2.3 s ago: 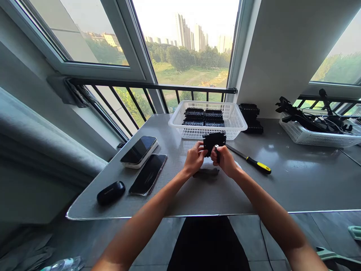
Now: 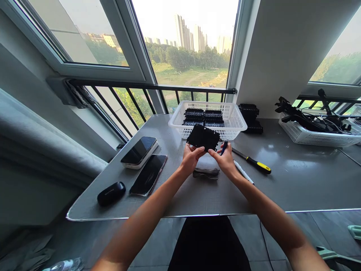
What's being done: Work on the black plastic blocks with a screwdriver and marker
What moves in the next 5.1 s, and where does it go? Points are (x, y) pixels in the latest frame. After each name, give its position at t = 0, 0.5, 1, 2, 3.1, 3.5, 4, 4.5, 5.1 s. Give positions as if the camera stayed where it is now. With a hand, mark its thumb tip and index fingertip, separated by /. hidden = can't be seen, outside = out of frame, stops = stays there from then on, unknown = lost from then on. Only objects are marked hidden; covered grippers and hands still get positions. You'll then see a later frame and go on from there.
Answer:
black plastic block: (203, 138) (214, 139) (210, 141) (220, 144) (220, 143) (223, 146) (217, 143) (214, 141) (211, 138)
small blue utility knife: (224, 148) (234, 144) (225, 145) (215, 159) (218, 157) (218, 158) (225, 153) (233, 148) (232, 143)
left hand: (205, 147)/(199, 139) (202, 143)/(203, 144) (203, 146)/(199, 142) (211, 150)/(207, 148) (209, 149)/(206, 146) (212, 151)/(209, 149) (208, 148)/(204, 145) (205, 146)/(201, 144) (202, 146)/(194, 135)
right hand: (210, 151)/(221, 148) (224, 145)/(230, 144) (219, 144)/(221, 147) (215, 149)/(215, 159) (217, 147)/(219, 156) (216, 150)/(218, 157) (224, 145)/(225, 152) (234, 139)/(234, 147) (220, 142)/(228, 144)

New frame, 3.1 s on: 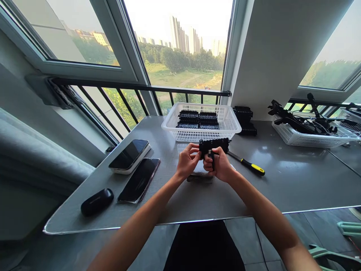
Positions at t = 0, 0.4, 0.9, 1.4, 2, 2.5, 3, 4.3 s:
black plastic block: (214, 146) (218, 149) (212, 146) (209, 144) (205, 141) (209, 148) (206, 147) (210, 147)
small blue utility knife: (213, 160) (212, 162) (219, 156) (227, 151) (227, 145) (232, 144) (219, 153) (217, 155)
left hand: (203, 152)/(200, 149) (206, 154)/(204, 152) (202, 151)/(198, 148) (200, 150)/(196, 147) (196, 149)/(189, 138) (200, 147)/(198, 149) (203, 151)/(201, 147) (206, 155)/(204, 151)
right hand: (212, 150)/(213, 160) (211, 153)/(212, 160) (219, 148)/(220, 155) (228, 142)/(228, 150) (214, 145)/(223, 147) (221, 144)/(227, 146) (217, 146)/(216, 151) (218, 147)/(217, 155)

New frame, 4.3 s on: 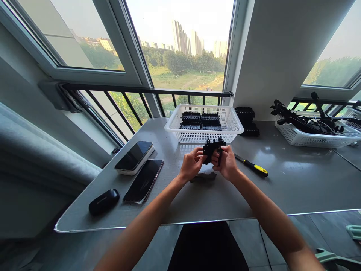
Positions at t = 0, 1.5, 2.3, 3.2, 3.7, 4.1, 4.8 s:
black plastic block: (213, 148) (214, 149) (202, 141) (212, 145) (210, 146) (207, 141) (217, 145)
small blue utility knife: (220, 156) (221, 156) (224, 152) (234, 146) (231, 147) (225, 153) (213, 164)
left hand: (208, 156)/(206, 152) (208, 157)/(207, 152) (198, 147)/(197, 142) (204, 151)/(200, 144) (202, 151)/(198, 144) (200, 150)/(196, 142) (205, 155)/(202, 143)
right hand: (220, 148)/(219, 156) (221, 149)/(221, 156) (220, 144)/(222, 149) (220, 146)/(229, 147) (220, 146)/(227, 150) unknown

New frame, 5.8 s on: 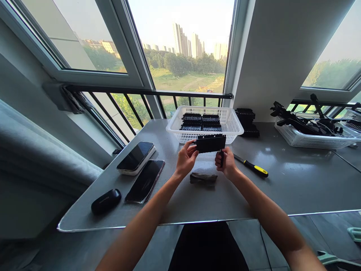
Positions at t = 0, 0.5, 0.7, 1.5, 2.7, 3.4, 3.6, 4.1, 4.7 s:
black plastic block: (211, 144) (208, 141) (203, 139) (199, 139) (213, 150) (206, 148) (206, 148) (201, 146) (199, 148)
left hand: (200, 151)/(197, 141) (198, 150)/(195, 141) (195, 149)/(191, 140) (192, 146)/(187, 141) (196, 148)/(199, 149) (196, 146)/(196, 143) (197, 147)/(197, 144) (196, 148)/(191, 145) (193, 149)/(190, 145)

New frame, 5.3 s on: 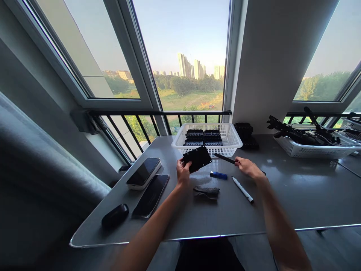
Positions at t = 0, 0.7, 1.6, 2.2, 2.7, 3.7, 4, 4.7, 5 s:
black plastic block: (197, 159) (204, 163) (209, 168) (209, 168) (209, 168) (209, 170) (209, 170) (207, 168) (210, 169)
file with yellow and black handle: (239, 164) (235, 161) (225, 168) (223, 168) (222, 168) (224, 168) (223, 168) (230, 163) (222, 166)
left hand: (191, 161)/(186, 158) (200, 164)/(194, 158) (205, 168)/(201, 161) stops
right hand: (237, 163)/(235, 167) (226, 157)/(232, 164) (215, 164)/(223, 168) (215, 164)/(223, 169) (215, 165)/(223, 170) (216, 164)/(224, 169) (216, 164)/(224, 169) (222, 160)/(229, 166) (216, 163)/(224, 168)

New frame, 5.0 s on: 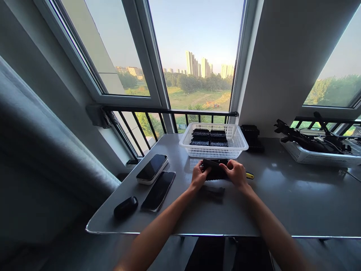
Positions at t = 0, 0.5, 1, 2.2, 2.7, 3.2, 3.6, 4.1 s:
right hand: (222, 165)/(229, 170) (221, 165)/(228, 170) (221, 165)/(229, 170) (228, 161)/(234, 168) (223, 164)/(229, 170) (224, 163)/(230, 169) (223, 164)/(229, 170) (223, 163)/(229, 162)

